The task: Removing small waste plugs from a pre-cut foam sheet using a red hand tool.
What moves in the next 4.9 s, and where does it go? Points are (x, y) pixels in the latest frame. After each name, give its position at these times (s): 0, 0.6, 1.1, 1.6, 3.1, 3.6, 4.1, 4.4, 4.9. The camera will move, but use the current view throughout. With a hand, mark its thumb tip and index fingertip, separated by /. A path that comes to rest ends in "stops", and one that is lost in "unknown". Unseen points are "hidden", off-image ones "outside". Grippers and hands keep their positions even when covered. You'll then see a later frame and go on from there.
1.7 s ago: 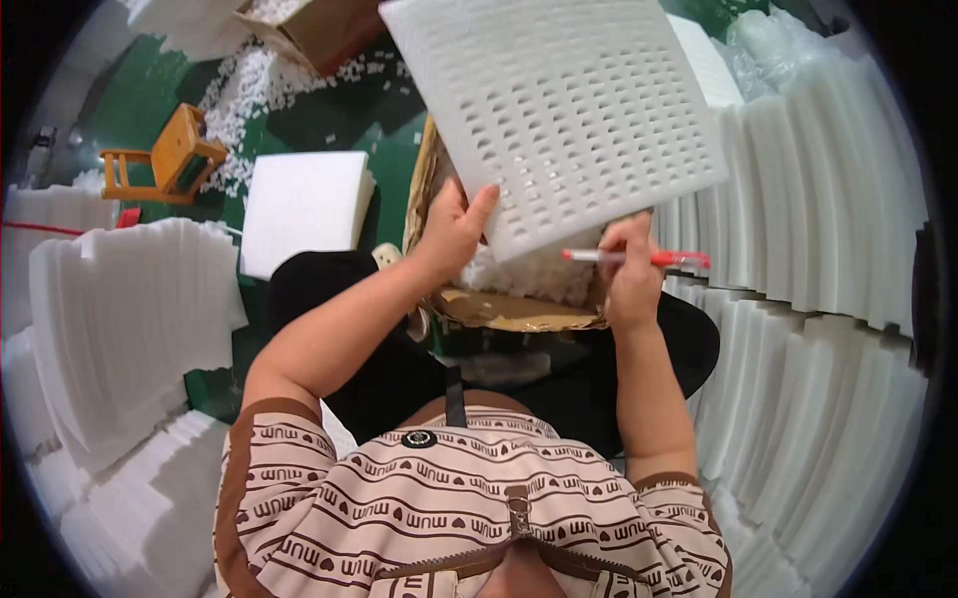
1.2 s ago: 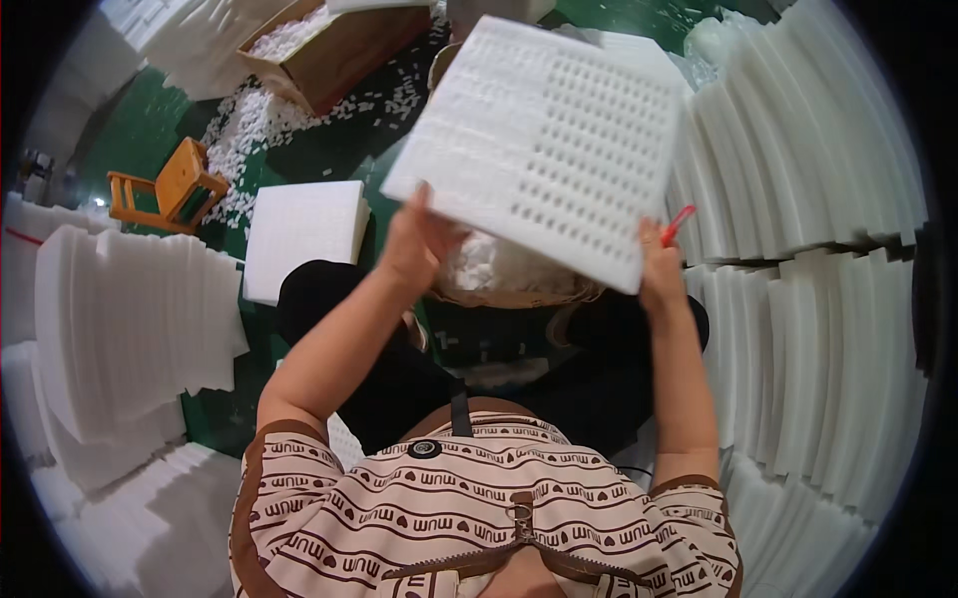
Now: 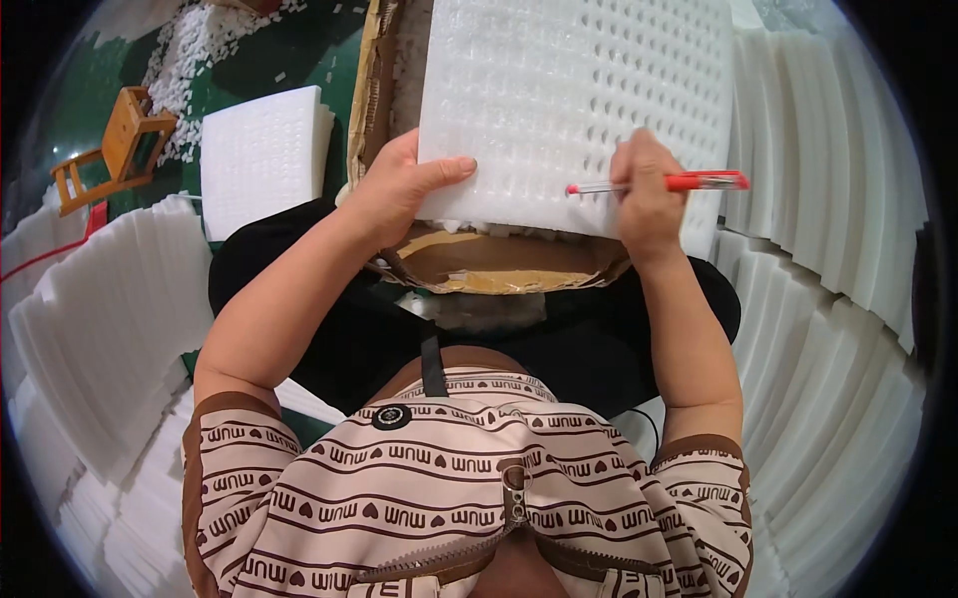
white perforated foam sheet: (581, 102) (579, 97) (585, 94) (583, 82) (584, 72) (588, 68) (593, 75) (579, 90) (574, 97)
red pen: (659, 184) (591, 193) (607, 184) (641, 198) (572, 160) (583, 174) (515, 211) (682, 154) (679, 159)
left hand: (471, 172)/(469, 148) (472, 169)/(471, 147) (483, 162)/(481, 144) (485, 149)/(484, 134) (477, 117)/(504, 138) (485, 122)/(507, 143) (484, 141)/(499, 156) (471, 157)/(476, 156) (489, 166)/(482, 146)
right hand: (555, 171)/(570, 198) (566, 149)/(576, 188) (560, 142)/(575, 183) (557, 143)/(572, 181) (511, 126)/(531, 164) (529, 129)/(538, 164) (477, 165)/(490, 182) (652, 112)/(632, 154) (661, 112)/(638, 154)

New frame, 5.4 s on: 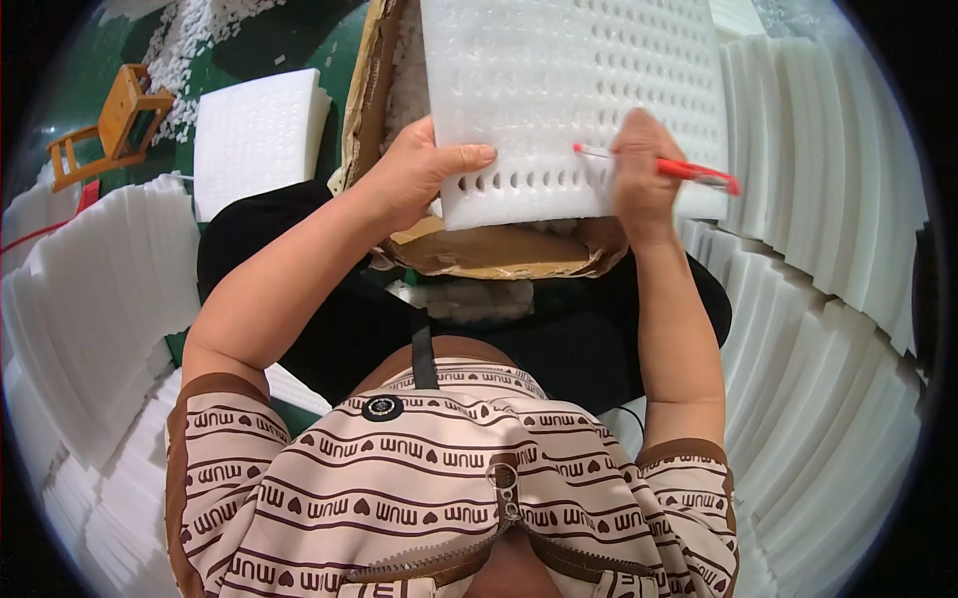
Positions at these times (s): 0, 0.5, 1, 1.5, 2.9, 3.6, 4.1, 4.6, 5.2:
red pen: (660, 166) (606, 174) (633, 167) (636, 172) (603, 175) (678, 148) (659, 154) (659, 156) (618, 166)
left hand: (490, 164)/(488, 142) (499, 165)/(492, 141) (506, 163)/(498, 137) (506, 172)/(503, 140) (526, 196)/(522, 141) (490, 166)/(494, 145) (490, 173)/(487, 144) (490, 174)/(490, 144) (502, 187)/(501, 155)
right hand: (625, 118)/(618, 158) (589, 125)/(586, 156) (584, 125)/(585, 160) (587, 125)/(581, 159) (550, 133)/(553, 163) (669, 107)/(645, 143) (608, 120)/(608, 148) (618, 122)/(618, 151) (572, 123)/(576, 155)

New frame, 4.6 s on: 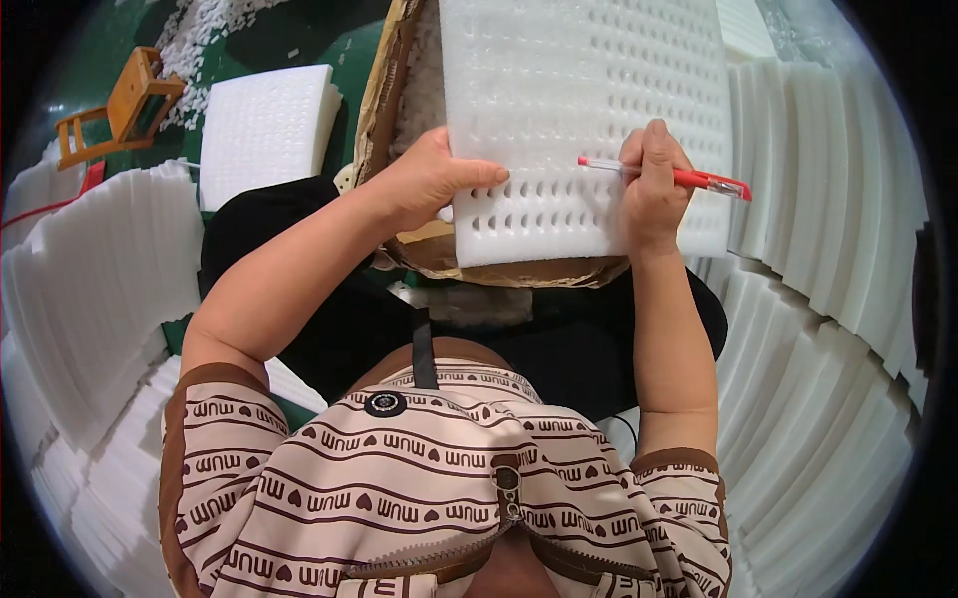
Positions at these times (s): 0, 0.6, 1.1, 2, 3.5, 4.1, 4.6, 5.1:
red pen: (668, 175) (627, 183) (650, 179) (612, 180) (691, 162) (661, 169) (617, 178) (633, 169)
left hand: (502, 182)/(504, 151) (513, 195)/(514, 163) (513, 189)/(515, 155) (524, 196)/(525, 158) (514, 177)/(509, 152) (510, 185)/(510, 154) stops
right hand: (631, 139)/(628, 167) (586, 137)/(587, 168) (603, 138)/(601, 171) (576, 134)/(576, 169) (693, 118)/(666, 154) (627, 122)/(620, 158) (586, 128)/(594, 162) (601, 131)/(599, 161)

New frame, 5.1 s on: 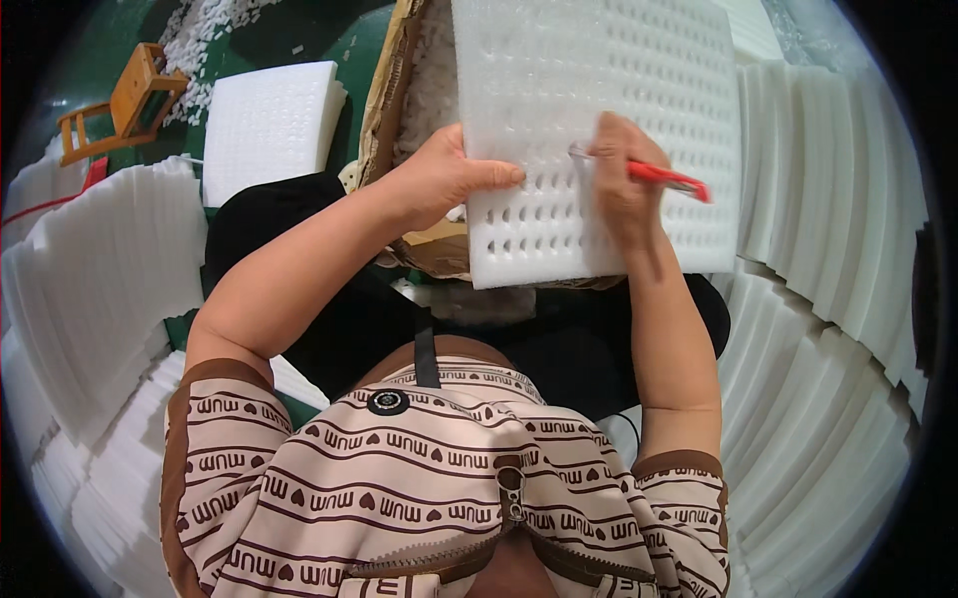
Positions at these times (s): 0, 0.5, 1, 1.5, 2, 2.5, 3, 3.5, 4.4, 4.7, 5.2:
red pen: (641, 170) (651, 177) (624, 180) (592, 192) (561, 188) (697, 159) (662, 159) (634, 160) (623, 172) (640, 166) (648, 131)
left hand: (521, 185)/(521, 153) (529, 187)/(529, 155) (534, 192)/(533, 157) (543, 199)/(540, 161) (526, 193)/(530, 145) (519, 163)/(516, 143) (507, 172)/(508, 146) (517, 179)/(514, 150) (518, 177)/(512, 144) (518, 176)/(515, 142) (507, 151)/(513, 119)
right hand: (609, 131)/(607, 162) (604, 139)/(595, 168) (577, 133)/(575, 169) (540, 139)/(547, 167) (515, 148)/(525, 170) (695, 118)/(664, 149) (636, 125)/(626, 148) (590, 123)/(596, 154) (593, 118)/(590, 156) (599, 120)/(596, 151) (590, 84)/(596, 121)

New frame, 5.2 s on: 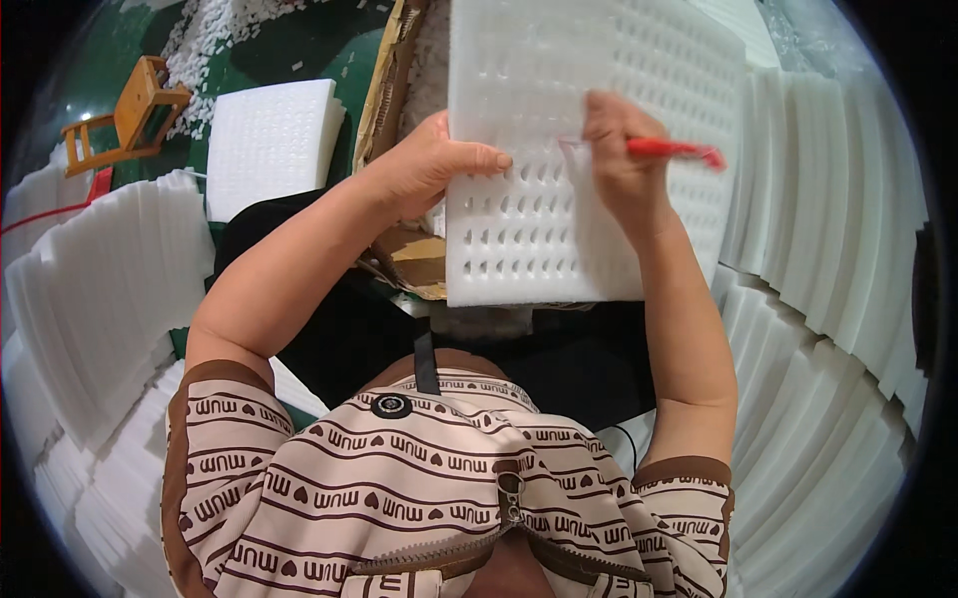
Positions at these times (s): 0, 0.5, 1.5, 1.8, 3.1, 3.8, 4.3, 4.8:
white perforated foam sheet: (602, 141) (603, 147) (605, 155) (607, 152) (583, 160) (586, 167) stops
red pen: (644, 148) (646, 162) (573, 190) (602, 173) (690, 171) (605, 181) (631, 166) (645, 170)
left hand: (507, 169)/(514, 136) (507, 176)/(517, 149) (522, 200)/(524, 158) (531, 199)/(527, 154) (503, 169)/(508, 149) (501, 181)/(509, 154) stops
right hand: (587, 103)/(594, 139) (606, 118)/(605, 157) (541, 135)/(546, 163) (550, 129)/(545, 163) (693, 125)/(661, 162) (578, 132)/(589, 163) (592, 130)/(590, 161) (591, 135)/(592, 165)

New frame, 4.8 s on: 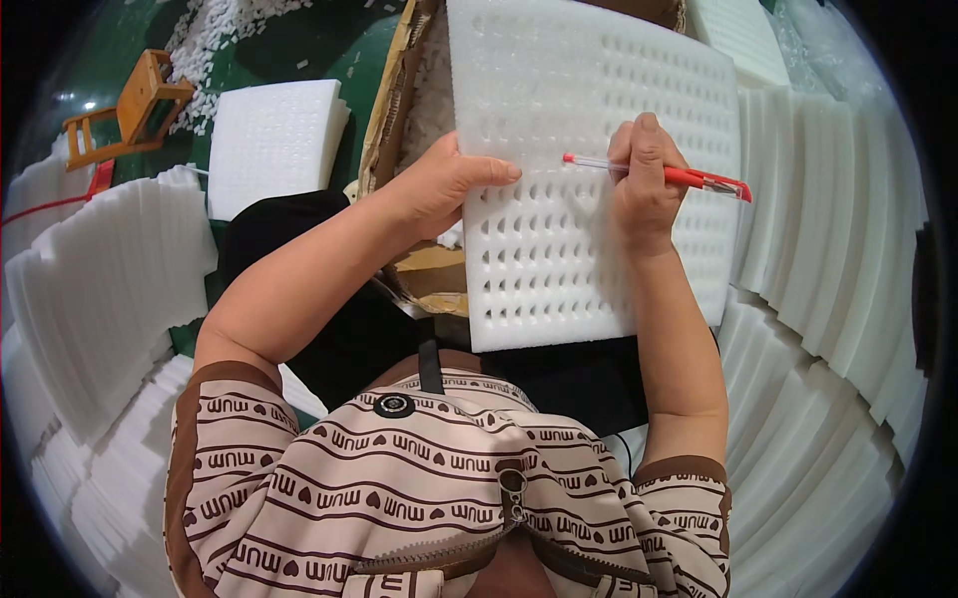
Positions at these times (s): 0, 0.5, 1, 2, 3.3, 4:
white perforated foam sheet: (605, 167) (610, 171) (615, 173) (610, 166) outside (689, 3)
red pen: (659, 173) (625, 185) (597, 207) (569, 218) (680, 156) (644, 155)
left hand: (516, 182)/(525, 153) (528, 200)/(533, 159) (528, 204)/(539, 167) (530, 208)/(541, 173) (449, 101)/(446, 63) (605, 114)/(592, 114)
right hand: (605, 135)/(605, 166) (574, 136)/(573, 169) (547, 154)/(554, 180) (506, 161)/(530, 186) (649, 133)/(617, 109) (612, 118)/(587, 117)

